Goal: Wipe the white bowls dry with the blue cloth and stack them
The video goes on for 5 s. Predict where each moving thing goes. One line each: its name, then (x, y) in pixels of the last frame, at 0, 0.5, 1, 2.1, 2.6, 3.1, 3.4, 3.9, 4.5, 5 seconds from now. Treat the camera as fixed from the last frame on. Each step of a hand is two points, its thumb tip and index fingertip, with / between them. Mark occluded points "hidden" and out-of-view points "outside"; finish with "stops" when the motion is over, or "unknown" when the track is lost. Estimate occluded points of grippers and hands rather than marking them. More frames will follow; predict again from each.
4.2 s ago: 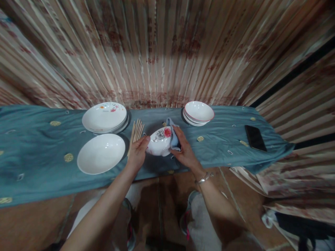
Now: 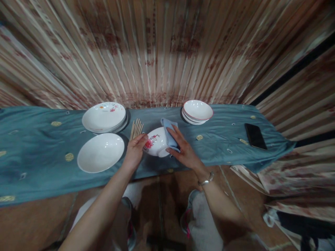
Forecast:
blue cloth: (171, 133) (157, 137) (159, 134) (167, 139) (168, 144) (174, 140) (178, 138) (175, 135) (171, 134) (156, 136)
right hand: (167, 150)/(167, 128) (155, 160)/(152, 139) (156, 149)/(155, 132) (169, 140)/(170, 128) (165, 142)/(168, 130) (170, 142)/(173, 126) (173, 143)/(176, 125) (170, 146)/(173, 126) (168, 148)/(167, 129) (158, 156)/(151, 141)

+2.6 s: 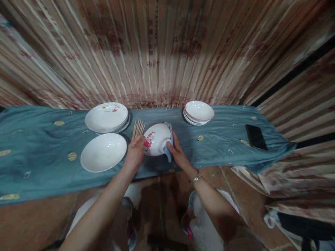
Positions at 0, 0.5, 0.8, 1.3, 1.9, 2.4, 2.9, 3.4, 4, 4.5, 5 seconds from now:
white bowl with red flower pattern: (157, 139) (161, 138) (165, 138) (163, 139) (161, 141) (159, 141) (158, 142) (159, 140) stops
blue cloth: (170, 144) (176, 140) (179, 138) (177, 135) (173, 134) (158, 136) (163, 132) (170, 135) (171, 142) (170, 145) (174, 146)
left hand: (148, 135)/(147, 138) (152, 138)/(150, 141) (154, 142)/(153, 141) (154, 139)/(153, 137) (153, 136)/(153, 136) (154, 137)/(154, 136) (153, 137)/(153, 139) (152, 137)/(151, 139) (151, 137)/(150, 139) stops
right hand: (167, 142)/(170, 130) (172, 142)/(175, 126) (175, 143)/(178, 125) (172, 146)/(175, 126) (170, 148)/(170, 129) (160, 155)/(153, 141) (161, 149)/(158, 133) (172, 139)/(169, 126) (169, 140)/(175, 127) (172, 143)/(174, 131) (171, 145)/(174, 129)

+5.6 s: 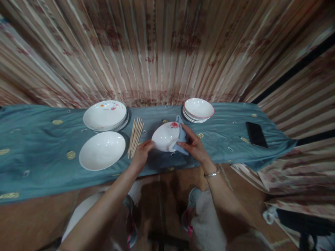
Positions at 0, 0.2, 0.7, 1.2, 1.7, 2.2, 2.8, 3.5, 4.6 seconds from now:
blue cloth: (181, 137) (182, 137) (176, 135) (174, 132) (160, 133) (171, 128) (172, 141) (177, 139) (173, 130)
left hand: (155, 143)/(156, 143) (155, 143)/(158, 144) (151, 135)/(153, 134) (153, 135)/(153, 135) (155, 136)/(158, 134) (154, 136)/(157, 136) (151, 134)/(151, 134) (152, 135)/(153, 137) (153, 135)/(156, 136)
right hand: (177, 144)/(180, 124) (177, 144)/(180, 125) (172, 148)/(173, 127) (173, 145)/(171, 129) (159, 153)/(154, 138) (172, 137)/(169, 124) (176, 137)/(176, 127) (175, 143)/(176, 125) (173, 147)/(171, 126)

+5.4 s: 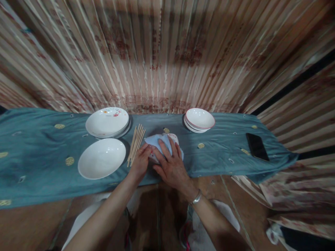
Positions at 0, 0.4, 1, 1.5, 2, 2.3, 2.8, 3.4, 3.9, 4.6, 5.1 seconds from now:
blue cloth: (159, 144) (164, 139) (171, 139) (173, 146) (172, 139) (162, 138) (166, 138) (173, 145) (173, 150) (174, 142) (167, 140)
right hand: (154, 166)/(152, 148) (158, 157)/(157, 141) (171, 149)/(169, 134) (178, 145)/(174, 135) (172, 147)/(171, 133) (158, 158)/(156, 142) (164, 155)/(161, 139) (176, 148)/(174, 136) (178, 148)/(176, 138) (176, 148)/(174, 134) (162, 159)/(161, 141)

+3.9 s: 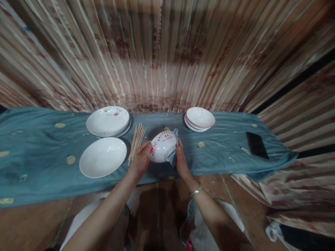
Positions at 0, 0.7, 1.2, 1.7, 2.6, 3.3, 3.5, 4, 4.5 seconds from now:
blue cloth: (174, 149) (175, 141) (168, 138) (174, 139) (177, 149) (175, 142) (170, 141) (161, 143) (169, 148)
left hand: (153, 143)/(154, 143) (153, 145)/(157, 146) (154, 145)/(157, 145) (154, 144)/(155, 144) (154, 145)/(154, 144) (152, 143)/(154, 140) (151, 142)/(152, 141) (155, 145)/(155, 145) (149, 148)/(149, 149)
right hand: (179, 146)/(177, 136) (176, 146)/(175, 133) (162, 157)/(162, 140) (174, 148)/(174, 134) (175, 148)/(177, 134) (169, 154)/(172, 134) (166, 157)/(167, 136) (157, 164)/(155, 145) (175, 143)/(170, 135)

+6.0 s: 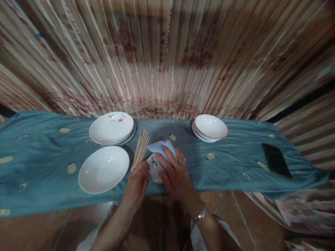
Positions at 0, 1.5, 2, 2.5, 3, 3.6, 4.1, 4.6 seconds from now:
white bowl with red flower pattern: (160, 167) (158, 159) (159, 157) (159, 155) (160, 153) (165, 153) (163, 156) (162, 156)
blue cloth: (162, 151) (175, 153) (175, 158) (167, 167) (155, 161) (162, 150) (176, 144) (175, 151)
left hand: (150, 162)/(151, 164) (145, 158)/(151, 151) (146, 155)/(151, 147) (145, 154)/(153, 147) (149, 155)/(151, 145) (154, 157)/(154, 156) (154, 158)/(155, 157) (153, 155)/(157, 153)
right hand: (160, 173)/(156, 155) (165, 168)/(176, 152) (160, 176)/(175, 158) (151, 191)/(162, 168) (150, 187)/(151, 166) (155, 169)/(154, 152) (179, 153)/(174, 141) (180, 154)/(176, 143)

